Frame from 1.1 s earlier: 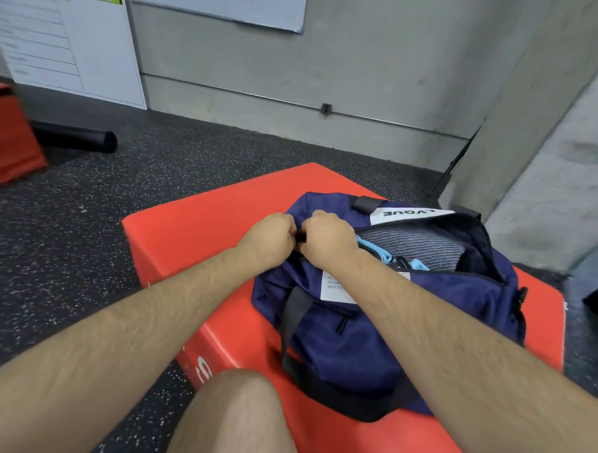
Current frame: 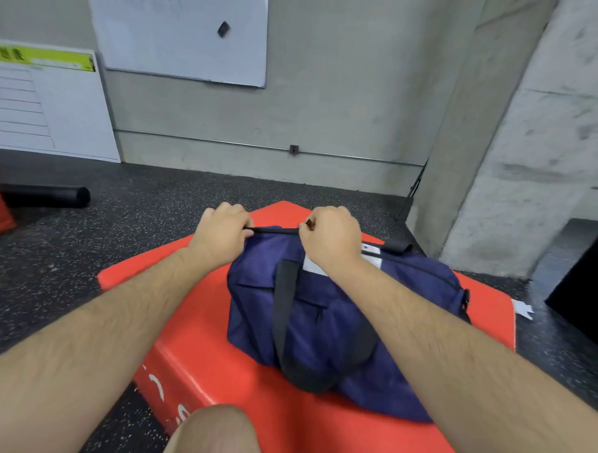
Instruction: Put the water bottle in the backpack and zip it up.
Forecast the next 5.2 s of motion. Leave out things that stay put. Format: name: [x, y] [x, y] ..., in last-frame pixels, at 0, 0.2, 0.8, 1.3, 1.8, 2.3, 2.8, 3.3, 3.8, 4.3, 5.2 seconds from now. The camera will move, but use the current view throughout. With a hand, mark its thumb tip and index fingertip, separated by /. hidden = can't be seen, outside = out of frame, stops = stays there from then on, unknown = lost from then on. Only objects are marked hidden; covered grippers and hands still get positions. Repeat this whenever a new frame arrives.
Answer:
navy blue duffel bag: [344, 313] [342, 320] [331, 310] [329, 318] [320, 328] [320, 328] [319, 321] [319, 321] [341, 315] [359, 312] [348, 300]
left hand: [250, 229]/[249, 228] [303, 232]/[307, 226] [391, 249]/[398, 245] [465, 283]/[458, 281] [484, 282]/[471, 283] [450, 295]/[457, 293] [430, 297]/[441, 302] [412, 291]/[426, 297] [452, 294]/[464, 293] [482, 289]/[480, 288] [455, 334]/[453, 329]
right hand: [308, 220]/[314, 230] [327, 218]/[331, 228] [407, 241]/[408, 250] [470, 274]/[474, 284] [480, 302]/[463, 296] [430, 318]/[424, 316] [441, 301]/[443, 307] [446, 287]/[449, 293] [464, 283]/[466, 284] [482, 293]/[486, 295] [472, 352]/[475, 355]

